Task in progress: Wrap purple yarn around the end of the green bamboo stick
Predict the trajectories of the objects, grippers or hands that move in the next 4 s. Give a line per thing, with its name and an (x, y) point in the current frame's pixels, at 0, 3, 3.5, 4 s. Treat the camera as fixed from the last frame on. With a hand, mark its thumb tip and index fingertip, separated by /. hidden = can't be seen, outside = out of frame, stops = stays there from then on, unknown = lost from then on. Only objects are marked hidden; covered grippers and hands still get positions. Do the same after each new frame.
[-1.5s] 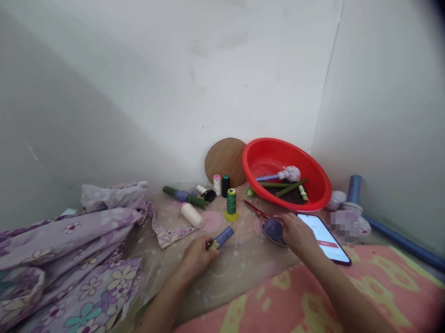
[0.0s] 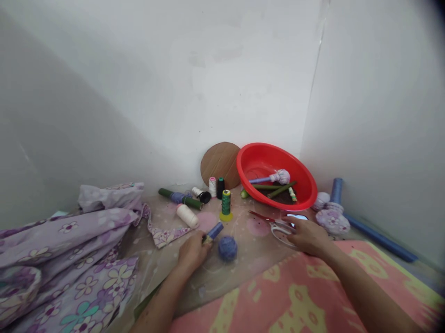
green bamboo stick with yarn-wrapped end: (207, 239) (203, 252) stops
large scissors with grey handles: (275, 225) (185, 272) (185, 268) (185, 263)
large purple floral cloth: (70, 259) (70, 259) (22, 292) (18, 295)
left hand: (210, 243)/(207, 238) (159, 232)/(160, 232) (154, 236)/(154, 239) (155, 227)/(151, 223)
right hand: (284, 231)/(282, 222) (188, 255)/(171, 282) (190, 252)/(168, 279) (192, 250)/(169, 272)

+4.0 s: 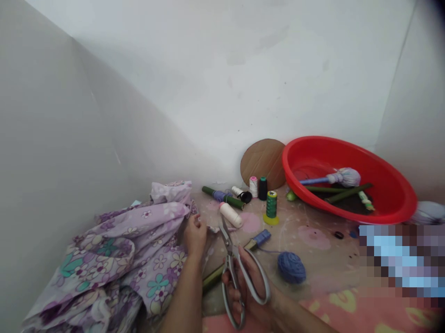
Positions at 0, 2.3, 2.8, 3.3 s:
large scissors with grey handles: (234, 260) hidden outside hidden
large purple floral cloth: (125, 257) (91, 316) (85, 321) (86, 324)
left hand: (204, 221)/(200, 217) outside/(155, 326) outside outside

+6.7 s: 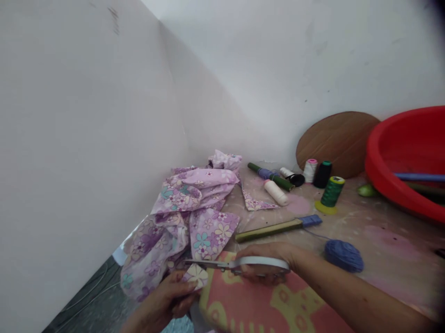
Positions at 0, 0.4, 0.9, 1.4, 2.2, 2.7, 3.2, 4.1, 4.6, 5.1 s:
green bamboo stick with yarn-wrapped end: (278, 228) (278, 228) (278, 228) (278, 228) (278, 228) (290, 220) (292, 221) (268, 225) stops
large scissors with grey handles: (238, 265) (264, 244) (383, 233) (388, 236) (399, 240) stops
small floral fabric piece: (195, 277) (243, 244) (306, 201) (304, 203) (335, 208) (338, 208) (309, 215) (318, 214) (318, 214) (307, 213)
right hand: (242, 279)/(250, 283) (280, 266)/(268, 254) (387, 241)/(382, 232) (394, 245)/(399, 241) (345, 202)/(339, 209) (344, 204)/(338, 206) (318, 211)/(314, 216) (328, 209)/(325, 215) (327, 213)/(321, 204) (317, 213)/(309, 207)

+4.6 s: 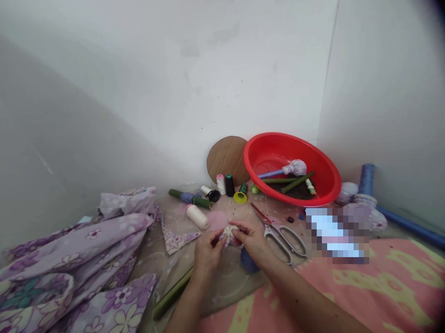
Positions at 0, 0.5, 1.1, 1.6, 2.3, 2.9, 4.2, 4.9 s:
green bamboo stick with yarn-wrapped end: (188, 277) (188, 277) (188, 277) (188, 277) (188, 277) (188, 277) (188, 277) (175, 289)
small floral fabric piece: (229, 234) (221, 236) (220, 240) (220, 243) stops
left hand: (224, 238)/(225, 231) (220, 235)/(221, 231) (217, 236)/(216, 242) (214, 242)/(213, 247) (211, 243)/(210, 250) (210, 245)/(210, 249) (214, 244)/(215, 239) (224, 249)/(222, 242)
right hand: (232, 232)/(228, 223) (229, 232)/(223, 227) (226, 235)/(222, 237) (226, 237)/(225, 237) (224, 237)/(224, 238) (224, 239)/(222, 239) (225, 235)/(223, 236) (226, 241)/(222, 239)

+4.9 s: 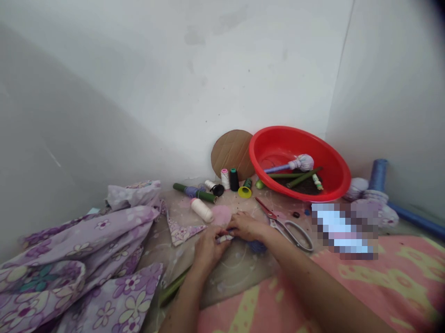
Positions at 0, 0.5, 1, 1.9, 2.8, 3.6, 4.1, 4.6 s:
green bamboo stick with yarn-wrapped end: (182, 278) (192, 272) (193, 272) (226, 232) (224, 238) (215, 231) (222, 233) (231, 239)
small floral fabric piece: (224, 238) hidden hidden (215, 245) (224, 243) (215, 236) (222, 236) (226, 245)
left hand: (229, 241)/(227, 234) (230, 241)/(226, 235) (229, 240)/(225, 239) (223, 232)/(225, 237) (225, 240)/(228, 236) (218, 232)/(219, 229) (222, 234)/(224, 232) (229, 242)/(232, 243)

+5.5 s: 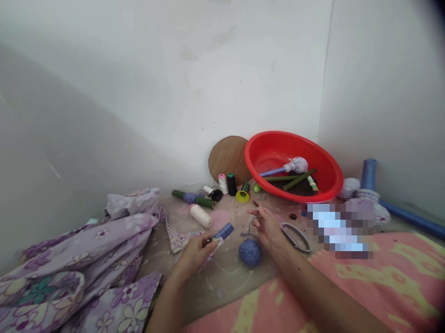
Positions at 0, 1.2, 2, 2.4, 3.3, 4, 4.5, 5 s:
green bamboo stick with yarn-wrapped end: (213, 239) (220, 246) (215, 244) (210, 234) (216, 238) (219, 238) (221, 234) (226, 229)
small floral fabric piece: (216, 245) (224, 251) (221, 248) (214, 238) (218, 239) (211, 235) (212, 237) (216, 231)
left hand: (218, 242)/(221, 243) (226, 252)/(229, 245) (219, 250)/(225, 241) (218, 239)/(221, 231) (223, 240)/(223, 229) (212, 228)/(211, 232) (215, 226)/(210, 229) (222, 227)/(209, 211)
right hand: (259, 206)/(260, 212) (236, 222)/(238, 229) (256, 217)/(248, 214) (236, 230)/(233, 235) (228, 236)/(226, 235) (229, 228)/(232, 231) (230, 227)/(236, 232) (231, 227)/(235, 235)

